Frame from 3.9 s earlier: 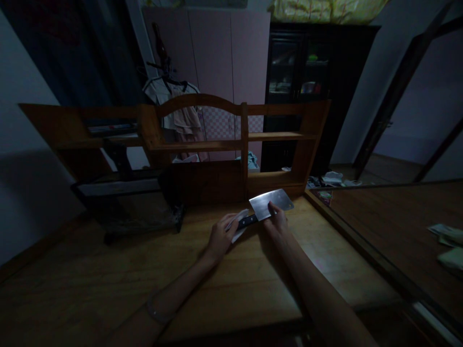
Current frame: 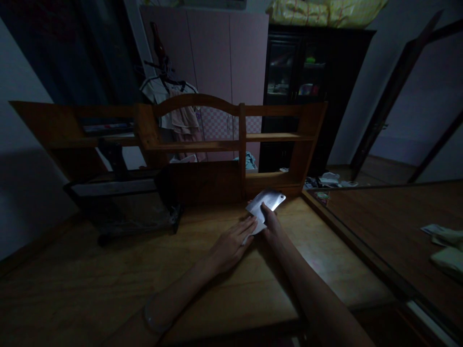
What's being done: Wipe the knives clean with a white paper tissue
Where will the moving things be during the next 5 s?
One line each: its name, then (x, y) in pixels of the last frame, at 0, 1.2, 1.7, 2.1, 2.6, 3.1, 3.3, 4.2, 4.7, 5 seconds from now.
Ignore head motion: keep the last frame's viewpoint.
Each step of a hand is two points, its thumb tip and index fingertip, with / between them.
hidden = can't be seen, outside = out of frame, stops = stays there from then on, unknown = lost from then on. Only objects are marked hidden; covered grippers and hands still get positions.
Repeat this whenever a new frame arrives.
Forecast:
white paper tissue: (255, 222) (233, 219) (248, 229) (248, 230) (250, 232) (249, 230) (252, 227) (251, 230) (258, 225) (256, 226)
left hand: (253, 239)/(261, 223) (228, 215)/(234, 222) (243, 227)/(249, 238) (241, 231)/(249, 237) (245, 238)/(255, 234) (243, 236)/(253, 228) (248, 236)/(261, 226) (244, 237)/(254, 230) (254, 241)/(263, 224) (255, 245)/(265, 229)

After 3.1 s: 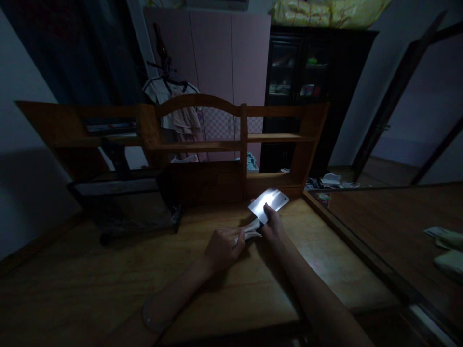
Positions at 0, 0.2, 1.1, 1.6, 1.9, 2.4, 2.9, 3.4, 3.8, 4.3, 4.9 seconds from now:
white paper tissue: (250, 230) (253, 227) (251, 231) (259, 226) (257, 226) (254, 234) (251, 234) (259, 228) (259, 228) (257, 233) (262, 257)
left hand: (244, 236)/(254, 229) (249, 237)/(262, 226) (245, 237)/(255, 231) (255, 242)/(264, 225) (256, 245)/(266, 230) (249, 243)/(259, 237) (242, 238)/(253, 239) (254, 241)/(264, 228) (255, 242)/(264, 227) (251, 240)/(262, 230) (255, 237)/(263, 245)
right hand: (264, 203)/(258, 200) (264, 204)/(257, 200) (264, 205)/(258, 202) (261, 204)/(251, 202) (261, 205)/(247, 204) (269, 205)/(259, 200) (270, 205)/(262, 200) (266, 204)/(255, 201) (265, 204)/(253, 201) (273, 203)/(263, 198) (276, 197)/(263, 198)

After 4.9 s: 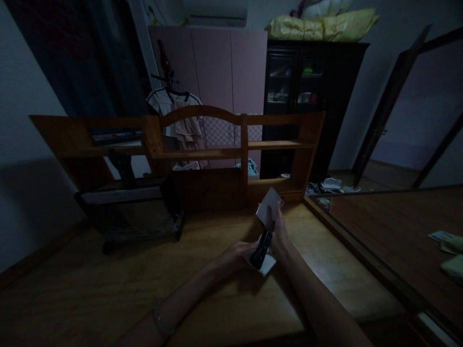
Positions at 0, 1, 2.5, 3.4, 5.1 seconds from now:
steel cleaver with black handle: (267, 218) (250, 203) (257, 214) (254, 214) hidden
white paper tissue: (265, 264) hidden (235, 225) (233, 227) (247, 222)
right hand: (278, 204)/(265, 204) (267, 200)/(257, 198) (266, 208)/(256, 205) (271, 204)/(258, 204) unknown

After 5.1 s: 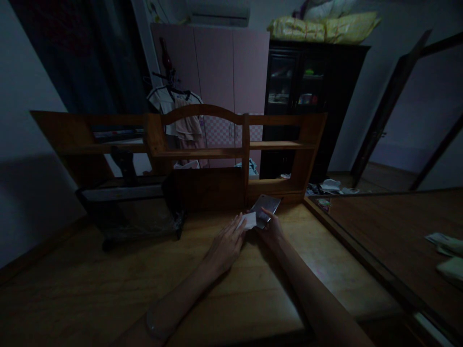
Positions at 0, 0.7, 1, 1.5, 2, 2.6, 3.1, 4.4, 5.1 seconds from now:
white paper tissue: (247, 222) (246, 228) (246, 228) (244, 231) (247, 231) (247, 230) (245, 231) (244, 234) (241, 233)
left hand: (243, 235)/(249, 220) (230, 239)/(247, 225) (234, 239)/(247, 229) (239, 238)/(248, 220) (242, 240)/(250, 220) (238, 239)/(250, 224) (231, 242)/(248, 227) (237, 240)/(248, 222) (236, 237)/(246, 224)

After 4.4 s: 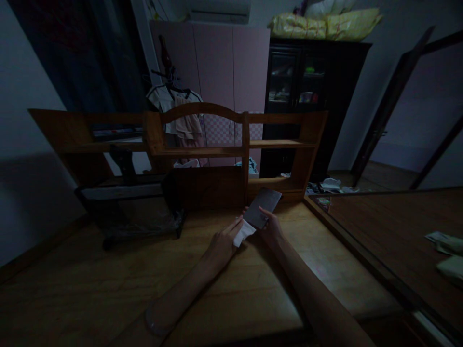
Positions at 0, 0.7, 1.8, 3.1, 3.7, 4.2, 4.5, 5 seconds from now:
left hand: (236, 239)/(248, 220) (236, 236)/(245, 223) (237, 242)/(250, 227) (237, 249)/(256, 227) (241, 243)/(252, 229) (239, 240)/(252, 225) (238, 241)/(251, 223) (241, 242)/(255, 225)
right hand: (259, 209)/(252, 207) (257, 210)/(252, 206) (257, 210)/(250, 209) (272, 207)/(259, 206) stops

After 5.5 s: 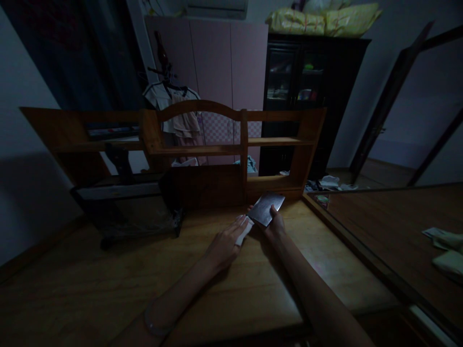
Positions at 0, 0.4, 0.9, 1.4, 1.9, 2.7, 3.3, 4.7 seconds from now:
white paper tissue: (245, 229) (244, 229) (244, 230) (244, 230) (232, 219) (239, 220) (235, 222) (243, 225)
left hand: (239, 238)/(252, 220) (237, 240)/(251, 220) (239, 239)/(250, 221) (237, 238)/(250, 219) (231, 221)/(237, 211) (241, 225)/(244, 210) (235, 227)/(241, 212) (232, 237)/(249, 221)

